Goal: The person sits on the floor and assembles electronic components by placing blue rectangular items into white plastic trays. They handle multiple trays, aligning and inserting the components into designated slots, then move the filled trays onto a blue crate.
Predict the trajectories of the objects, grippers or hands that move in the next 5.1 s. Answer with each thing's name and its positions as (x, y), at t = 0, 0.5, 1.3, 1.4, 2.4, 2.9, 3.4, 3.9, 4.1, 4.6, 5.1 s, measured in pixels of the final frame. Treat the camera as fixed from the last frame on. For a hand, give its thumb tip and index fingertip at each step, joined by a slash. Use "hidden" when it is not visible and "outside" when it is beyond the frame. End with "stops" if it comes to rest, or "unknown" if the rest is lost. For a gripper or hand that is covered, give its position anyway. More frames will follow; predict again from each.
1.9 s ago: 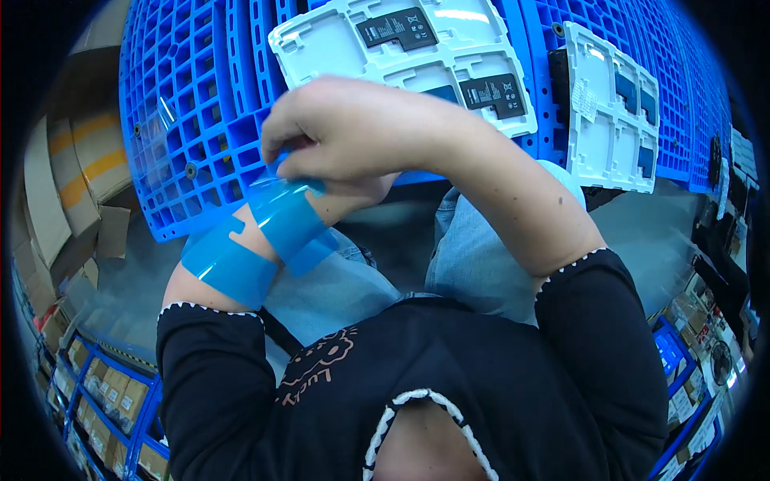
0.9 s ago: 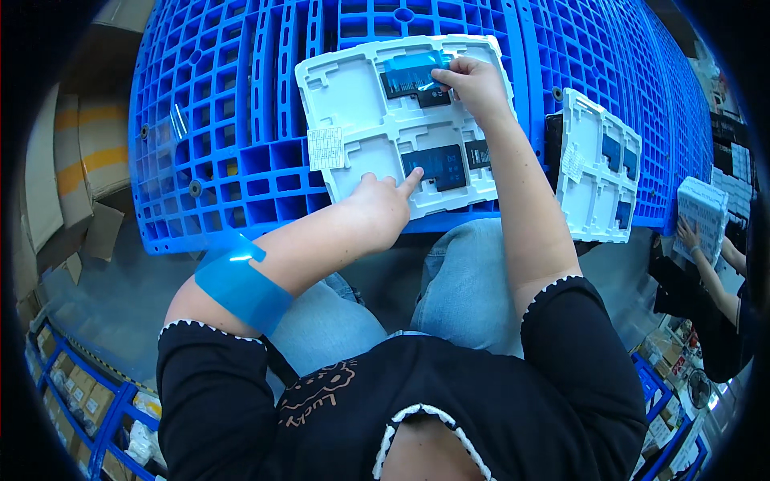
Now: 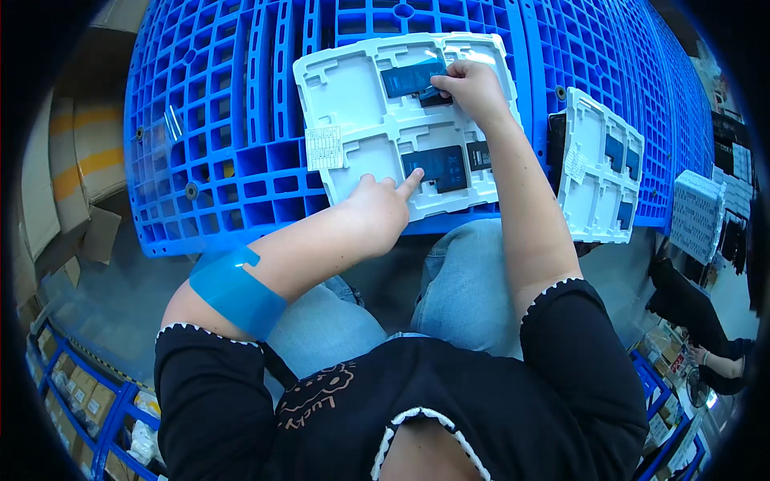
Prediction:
translucent blue protective film: (413, 78) (411, 78) (426, 52) (431, 56) (415, 81) (413, 81) (387, 99) (407, 74) (407, 79) stops
right hand: (432, 81)/(441, 85) (433, 82)/(442, 75) (455, 45)/(456, 44) (454, 51)/(457, 49) (432, 69)/(437, 69) (432, 70)/(437, 67) (399, 90)/(400, 84) (427, 62)/(432, 60) (425, 68)/(432, 65) stops

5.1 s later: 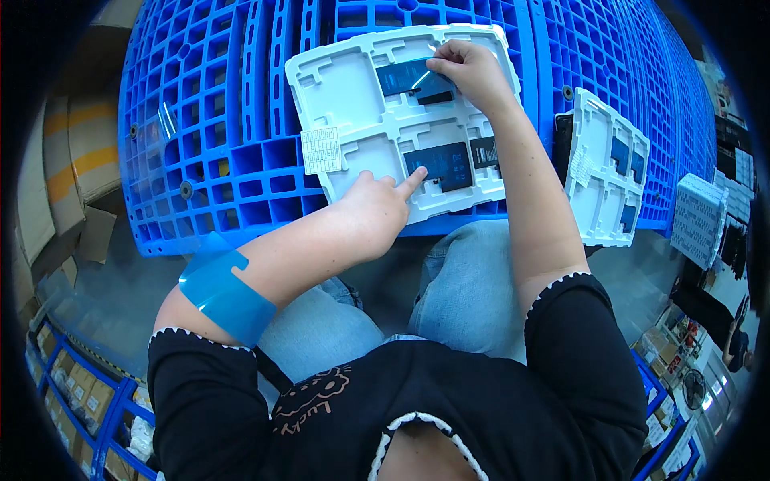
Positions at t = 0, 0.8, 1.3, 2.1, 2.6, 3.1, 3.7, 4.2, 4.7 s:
translucent blue protective film: (226, 295) (226, 295) (320, 131) (503, 146) (506, 139) (506, 144) (486, 141) stops
right hand: (429, 65)/(435, 62) (317, 151)/(311, 109) (368, 86)/(356, 52) (523, 148)/(525, 147) (529, 145)/(526, 135) (542, 144)/(541, 135) (505, 130)/(504, 128) stops

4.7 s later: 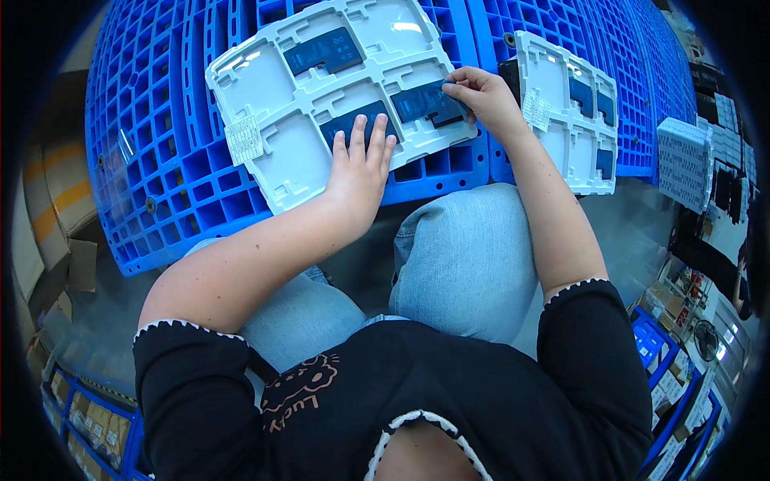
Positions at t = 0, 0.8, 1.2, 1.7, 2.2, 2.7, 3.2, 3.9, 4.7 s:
translucent blue protective film: (427, 101) (424, 100) (419, 99) (425, 100) (406, 163) (424, 95) (416, 120) stops
right hand: (445, 88)/(445, 85) (441, 88)/(443, 85) (440, 89)/(452, 80) (451, 92)/(442, 78) (443, 162)/(441, 158) (448, 89)/(453, 87) (434, 105)/(440, 106) stops

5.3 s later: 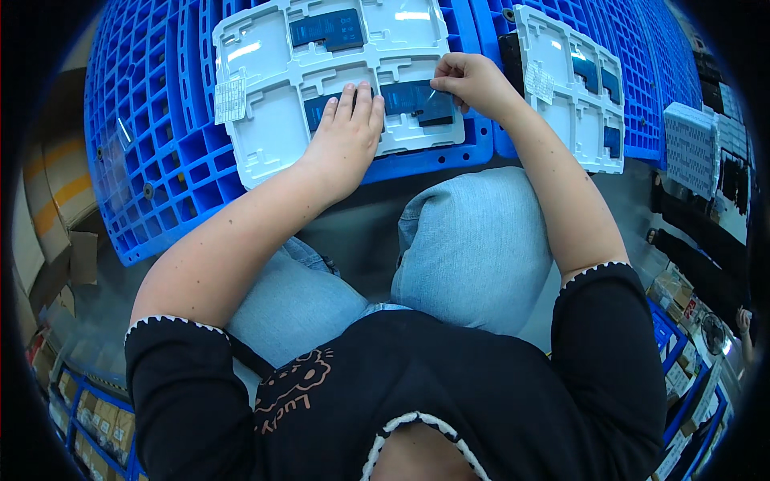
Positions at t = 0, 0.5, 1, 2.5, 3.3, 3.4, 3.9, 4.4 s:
white plastic battery tray: (573, 93) (573, 93) (573, 93) (557, 94) (561, 41) outside outside outside
left hand: (360, 151)/(378, 95) (360, 151)/(378, 97) (360, 151)/(386, 97) (425, 146)/(438, 98) (384, 3)/outside outside outside (130, 40)/(141, 29)
right hand: (433, 83)/(440, 84) (432, 83)/(439, 85) (432, 83)/(439, 84) (611, 150)/(617, 172) (621, 149)/(618, 134) (613, 111)/(606, 92) (440, 73)/(423, 48) (453, 80)/(466, 86)

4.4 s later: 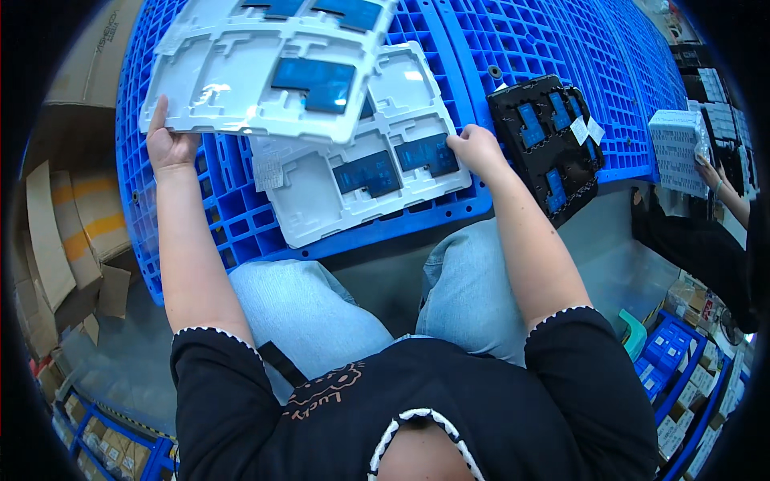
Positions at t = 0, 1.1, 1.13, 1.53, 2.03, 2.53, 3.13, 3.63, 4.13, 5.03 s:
translucent blue protective film: (426, 154) (503, 43) (479, 35) (335, 125) (314, 167) (314, 167) (314, 167) (314, 167) (314, 167) hidden
white plastic battery tray: (356, 139) (475, 6) (455, 4) (327, 77) (324, 101) stops
white plastic battery tray: (271, 46) (263, 74) (265, 72) (254, 138) (252, 176) (252, 176) (252, 176) (252, 176) (252, 176) hidden
black plastic battery tray: (541, 148) (541, 148) (541, 148) (541, 148) (541, 148) (538, 147) (544, 140) (555, 151) (557, 133) (545, 122)
black plastic battery tray: hidden hidden hidden hidden hidden (583, 129) (587, 125) (596, 130) (594, 112) (486, 41)
L-shaped battery with blue film: (559, 111) (559, 111) (559, 111) (559, 111) (559, 111) (549, 109) (553, 100) (558, 109) (563, 84) (540, 75)
left hand: (165, 97)/(173, 87) (211, 126)/(222, 115) (220, 127)/(233, 116) (282, 153)/(302, 150) (289, 187)/(298, 193) (365, 192)/(352, 209) (462, 163)/(450, 164) (417, 147)/(412, 151) (234, 129)/(239, 129) (430, 63)/(418, 64)
right hand: (450, 140)/(462, 143) (536, 74)/(531, 55) (502, 61)/(502, 42) (344, 143)/(354, 113) (360, 199)/(378, 197) (565, 188)/(552, 195) (575, 176)/(563, 179) (567, 194)/(561, 190) (570, 180)/(563, 172) (548, 164)/(537, 179)

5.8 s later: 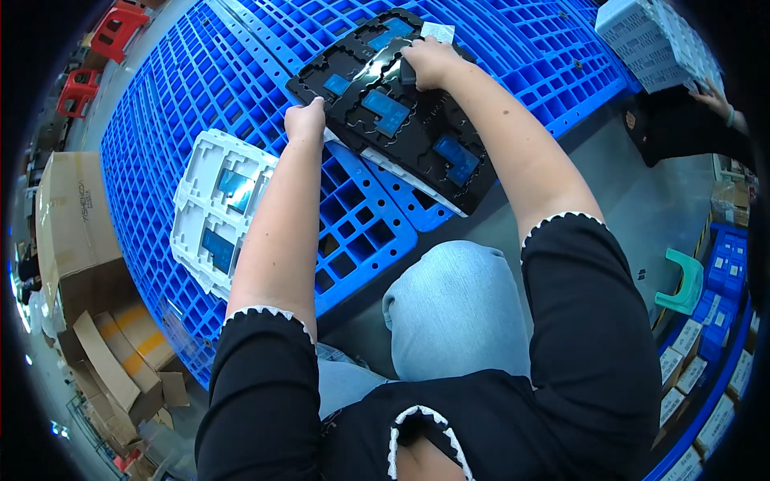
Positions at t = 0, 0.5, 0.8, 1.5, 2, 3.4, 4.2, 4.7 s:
black plastic battery tray: (416, 130) (416, 130) (416, 130) (416, 130) (416, 130) (529, 101) (500, 105) (500, 105)
black plastic battery tray: (351, 63) (346, 67) (351, 66) (352, 64) (353, 66) (362, 94) (346, 108) (339, 110)
L-shaped battery with blue film: (409, 72) (427, 56) (420, 78) (417, 71) (434, 71) (531, 60) (502, 62) (502, 62)
L-shaped battery with blue film: (337, 84) (340, 89) (343, 88) (343, 89) (343, 91) (359, 118) (353, 131) (341, 149)
left hand: (322, 97)/(318, 107) (321, 103)/(319, 115) (326, 99)/(325, 111) (335, 99)/(309, 111) (326, 91)/(300, 117) (321, 111)/(315, 120) (328, 142)/(323, 140) (312, 142)/(320, 138)
right hand: (424, 83)/(409, 60) (432, 63)/(418, 54) (447, 83)/(426, 76) (415, 87)/(415, 71) (457, 92)/(449, 77) (563, 150)/(556, 144) (404, 136)/(408, 95) (377, 147)/(346, 135)

